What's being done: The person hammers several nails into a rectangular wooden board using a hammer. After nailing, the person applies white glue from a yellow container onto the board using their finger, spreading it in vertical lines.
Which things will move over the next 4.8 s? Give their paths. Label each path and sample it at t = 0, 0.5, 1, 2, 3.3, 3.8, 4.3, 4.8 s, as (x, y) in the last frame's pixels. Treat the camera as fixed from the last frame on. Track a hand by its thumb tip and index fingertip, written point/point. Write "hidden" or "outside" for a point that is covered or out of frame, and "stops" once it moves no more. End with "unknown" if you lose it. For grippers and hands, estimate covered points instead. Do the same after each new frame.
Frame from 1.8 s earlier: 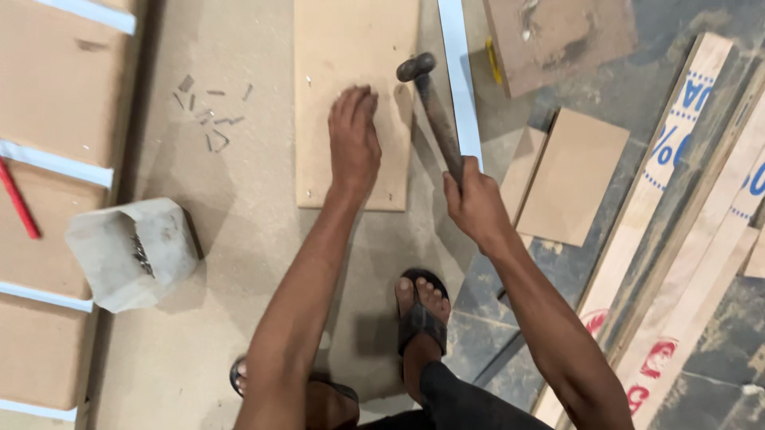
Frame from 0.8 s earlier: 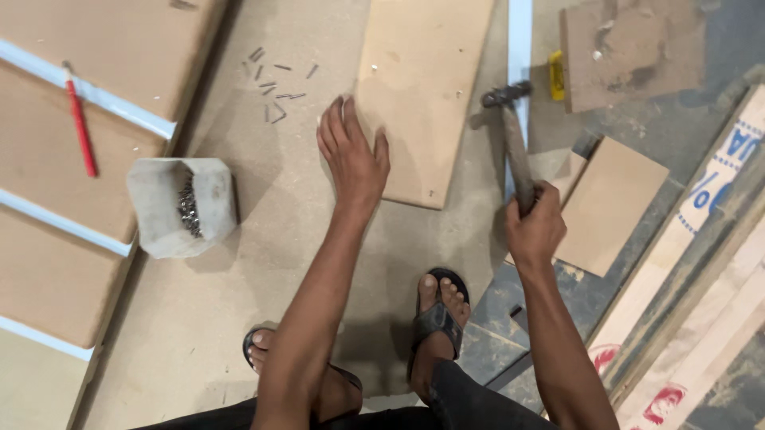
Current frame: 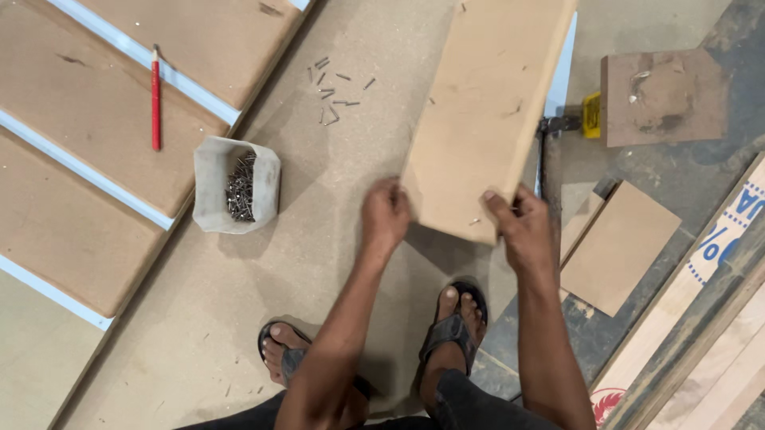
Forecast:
rectangular light wooden board: (488, 110) (449, 115) (449, 97) (466, 107) stops
stained dark brown wooden slab: (663, 98) (663, 98) (666, 94) (656, 123) (638, 111) (526, 113) (550, 100) (638, 27)
yellow glue container: (593, 116) (593, 116) (593, 116) hidden hidden hidden (496, 130) (448, 106)
left hand: (403, 194)/(402, 184) (422, 157)/(416, 166) (414, 149)/(391, 126) (477, 40)/outside (515, 145)/(526, 90) (486, 122)/(494, 100) (511, 159)/(501, 85) (468, 134)/(434, 65)
right hand: (487, 195)/(486, 189) (446, 196)/(453, 164) (656, 107)/(644, 114) (455, 188)/(476, 157) (648, 128)/(646, 111) (517, 170)/(575, 96) (519, 170)/(578, 84) (608, 75)/(653, 46)

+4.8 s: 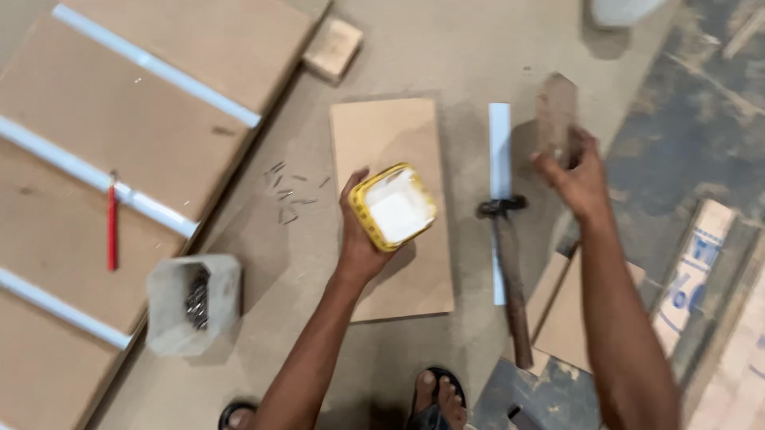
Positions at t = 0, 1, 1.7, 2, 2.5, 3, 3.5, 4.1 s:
stained dark brown wooden slab: (557, 119) (582, 136) stops
yellow glue container: (392, 207) (375, 169) (316, 185) (328, 198) (323, 192) (317, 201) (314, 217) (334, 233)
left hand: (413, 232)/(369, 177) (376, 207)/(318, 158) (346, 203)/(273, 187) (351, 210)/(289, 194) (345, 209)/(288, 193) (344, 223)/(279, 204) (345, 249)/(276, 229) (351, 264)/(287, 238)
right hand: (538, 163)/(577, 132) (391, 254)/(392, 183) (417, 195)/(403, 167) (388, 149)/(371, 116) (387, 161)/(373, 132) (394, 220)/(381, 186) (392, 305)/(385, 266) (392, 373)/(378, 328)

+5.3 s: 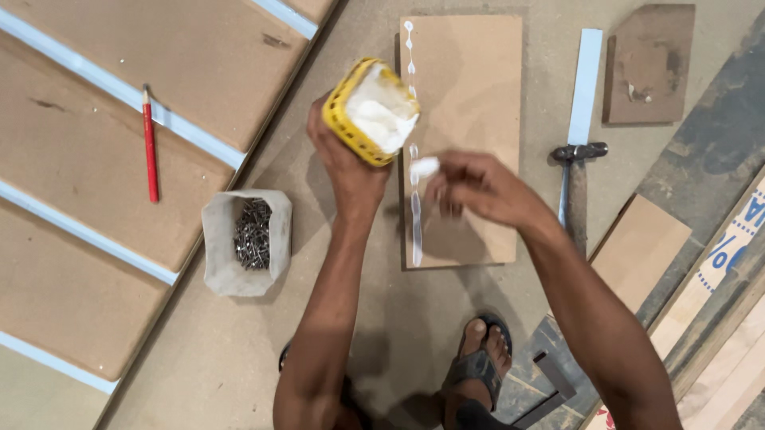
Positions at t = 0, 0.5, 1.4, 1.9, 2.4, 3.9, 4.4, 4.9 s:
yellow glue container: (372, 112) (350, 126) (329, 160) (338, 172) (404, 196) (352, 137) (399, 172) (383, 136)
left hand: (395, 138)/(327, 97) (378, 146)/(310, 114) (369, 181)/(287, 156) (378, 191)/(298, 163) (410, 209)/(378, 182) (381, 166)/(314, 126) (391, 189)/(381, 152) (410, 163)/(340, 121)
right hand: (449, 183)/(427, 166) (443, 63)/(431, 20) (418, 231)/(418, 189) (420, 310)/(419, 262) (421, 270)/(409, 192) (436, 152)/(427, 103) (421, 232)/(418, 177) (446, 212)/(430, 146)

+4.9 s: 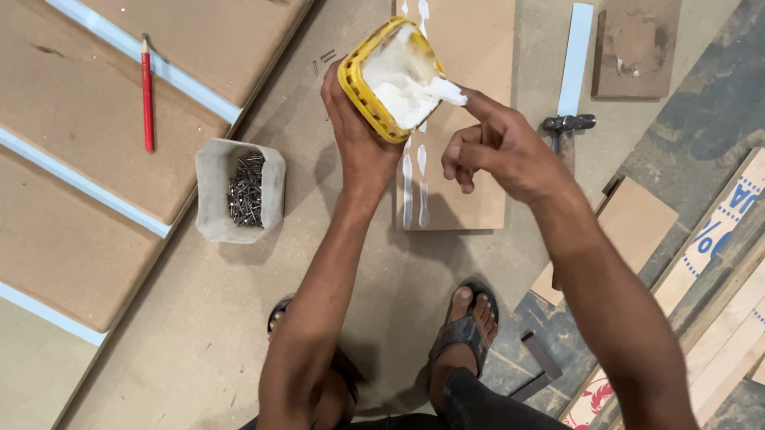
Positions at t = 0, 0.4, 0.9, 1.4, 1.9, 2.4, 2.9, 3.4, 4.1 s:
yellow glue container: (391, 80) (361, 85) (358, 106) (360, 98) (359, 134) (368, 146) (412, 164) (396, 138) (352, 121)
left hand: (415, 114)/(350, 58) (396, 115)/(324, 77) (389, 132)/(325, 96) (392, 128)/(322, 88) (396, 162)/(322, 122) (401, 177)/(328, 130) (402, 192)/(395, 138) (413, 167)/(358, 110) (382, 153)/(319, 113)
right hand: (450, 150)/(436, 90) (474, 89)/(466, 50) (453, 37)/outside (447, 128)/(451, 77) (428, 236)/(438, 190) (436, 281)/(427, 242) (431, 240)/(421, 162) (441, 211)/(433, 149) (464, 89)/(454, 51)

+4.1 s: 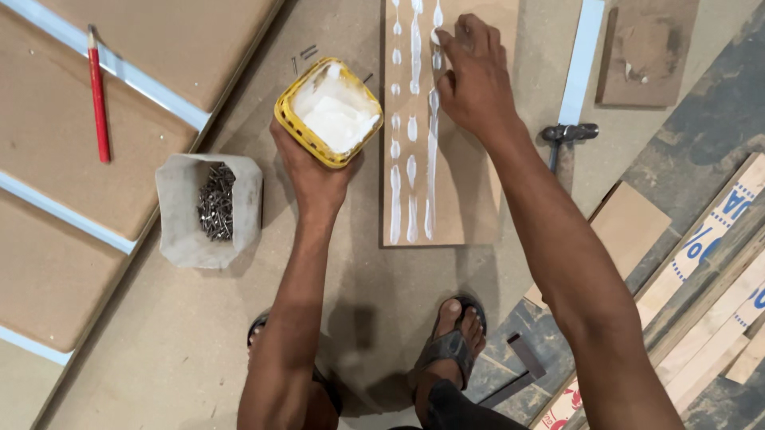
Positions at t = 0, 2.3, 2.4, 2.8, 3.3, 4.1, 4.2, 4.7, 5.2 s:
yellow glue container: (329, 112) hidden hidden (521, 152) (473, 160) (410, 84) (402, 83) (403, 102) (401, 104)
right hand: (453, 80)/(444, 36) (528, 233)/(565, 166) (525, 240)/(566, 172) (517, 253)/(551, 173) (451, 237)/(471, 172) (484, 184)/(467, 141) (511, 126)/(507, 91) (530, 38)/outside (529, 75)/(543, 34)

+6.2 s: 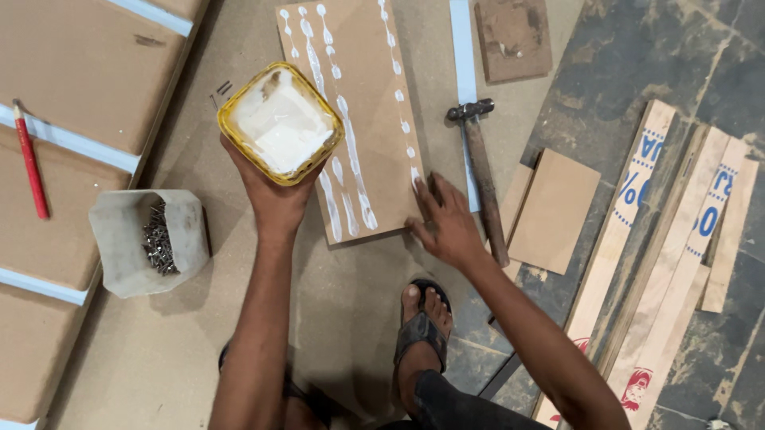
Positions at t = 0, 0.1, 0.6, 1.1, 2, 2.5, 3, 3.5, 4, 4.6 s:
yellow glue container: (280, 123) (282, 127) (310, 149) (376, 168) (308, 153) (310, 144) (305, 144) (292, 129) (301, 139) (307, 132)
left hand: (326, 155)/(238, 116) (327, 160)/(241, 120) (334, 174)/(287, 121) (362, 187)/(362, 145) (334, 170)/(267, 136) (338, 164)/(273, 132) (335, 165)/(263, 124) (318, 150)/(260, 113) (338, 162)/(270, 123) (338, 155)/(275, 117)
right hand: (410, 221)/(418, 179) (411, 238)/(420, 195) (417, 259)/(418, 206) (380, 243)/(384, 188) (405, 231)/(379, 191) outside (530, 85)/outside (410, 74)/(413, 18) (377, 72)/(395, 22) (385, 96)/(395, 52)

